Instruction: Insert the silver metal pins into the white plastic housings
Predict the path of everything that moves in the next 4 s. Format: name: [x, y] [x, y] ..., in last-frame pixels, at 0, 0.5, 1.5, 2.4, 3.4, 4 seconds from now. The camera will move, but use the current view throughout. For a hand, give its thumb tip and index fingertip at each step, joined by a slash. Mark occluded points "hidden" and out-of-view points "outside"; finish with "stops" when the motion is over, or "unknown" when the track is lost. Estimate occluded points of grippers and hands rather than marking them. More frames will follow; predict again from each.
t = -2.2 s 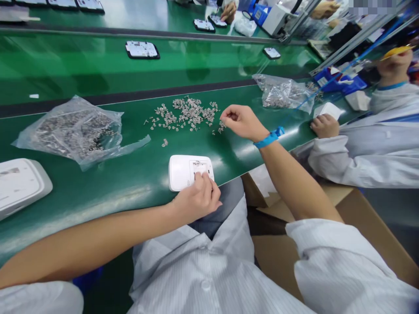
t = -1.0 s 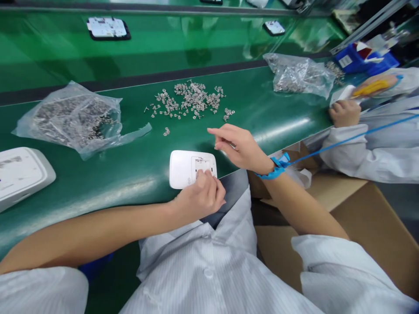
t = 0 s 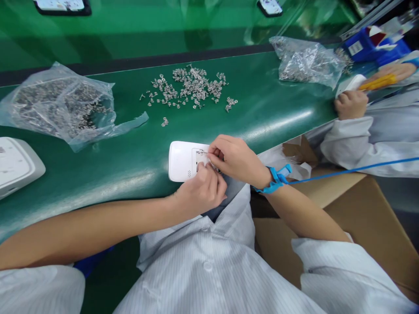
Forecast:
white plastic housing: [192, 162] [191, 163] [191, 162] [190, 162] [131, 176] outside
left hand: [227, 190]/[215, 172] [226, 190]/[214, 177] [226, 195]/[218, 172] [225, 194]/[217, 172] [180, 189]/[163, 184] [116, 183]/[91, 177]
right hand: [211, 152]/[212, 157] [208, 150]/[208, 150] [213, 150]/[215, 151] [209, 149]/[213, 151] [233, 132]/[230, 132] [230, 131]/[229, 123]

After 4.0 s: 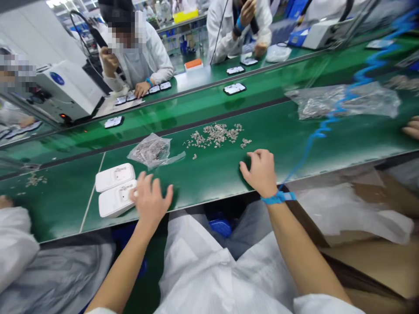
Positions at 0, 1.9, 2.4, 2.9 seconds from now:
white plastic housing: [118, 199] [128, 190] stops
left hand: [168, 184]/[158, 179] [143, 186]/[140, 183] [148, 187]/[142, 183] [148, 189]/[143, 185]

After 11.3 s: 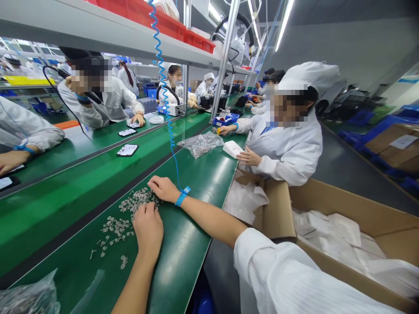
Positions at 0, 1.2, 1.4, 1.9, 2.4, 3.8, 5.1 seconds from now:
left hand: [154, 207]/[156, 205] [150, 205]/[151, 204] [146, 202]/[145, 203] [138, 203]/[137, 201] [141, 201]/[142, 200] [143, 206]/[144, 200] [144, 204]/[146, 203]
right hand: [148, 182]/[149, 186] [151, 181]/[149, 181] [148, 189]/[145, 190] [140, 203]/[140, 203] [143, 200]/[141, 202] [150, 192]/[150, 193] [148, 197]/[148, 194]

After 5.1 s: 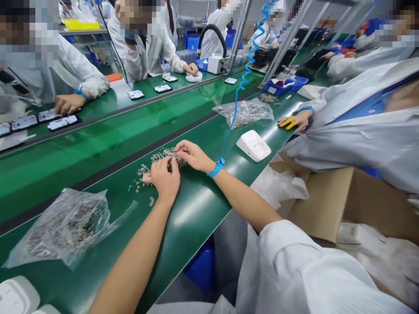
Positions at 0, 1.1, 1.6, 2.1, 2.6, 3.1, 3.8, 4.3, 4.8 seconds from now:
small silver metal pin: hidden hidden hidden [180, 160] [180, 160] [179, 160] [184, 153] [189, 155] [186, 153]
left hand: [172, 160]/[174, 160] [172, 161]/[172, 161] [178, 160]/[176, 156] [180, 159]/[178, 159] [182, 160]/[178, 159] [180, 159]/[178, 158] [184, 162]/[181, 159] [186, 170]/[183, 166] [184, 170]/[182, 168]
right hand: [177, 155]/[177, 152] [174, 156]/[175, 155] [174, 157]/[177, 155] [179, 160]/[182, 156] [178, 159]/[187, 154] [179, 159]/[187, 154] [183, 151]/[192, 146] [190, 154]/[192, 152] [187, 151]/[186, 155]

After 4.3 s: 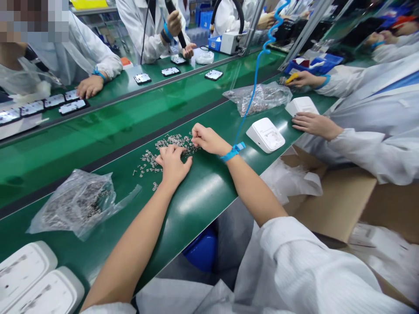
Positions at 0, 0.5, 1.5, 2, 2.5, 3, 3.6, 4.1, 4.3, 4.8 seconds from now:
white plastic housing: [265, 135] [265, 135] [271, 132] [218, 187] [204, 199] [211, 208] [210, 206] [211, 206] stops
small silver metal pin: [192, 141] [190, 139] [307, 174] [252, 202] [227, 203] [219, 196] [216, 195] [216, 197] [216, 196] [219, 197]
left hand: [189, 157]/[187, 152] [187, 157]/[185, 155] [279, 156]/[277, 148] [242, 213]/[237, 193] [232, 231]/[222, 209] [238, 228]/[233, 216] [241, 225]/[234, 218] [241, 223]/[235, 218] [241, 225]/[235, 223] [214, 191]/[214, 189]
right hand: [194, 140]/[196, 138] [191, 136]/[190, 141] [310, 178]/[301, 173] [264, 196]/[261, 193] [230, 204]/[226, 201] [224, 195]/[221, 197] [219, 195]/[220, 198] [220, 195]/[221, 198] [217, 195]/[222, 193] [225, 201]/[219, 201]

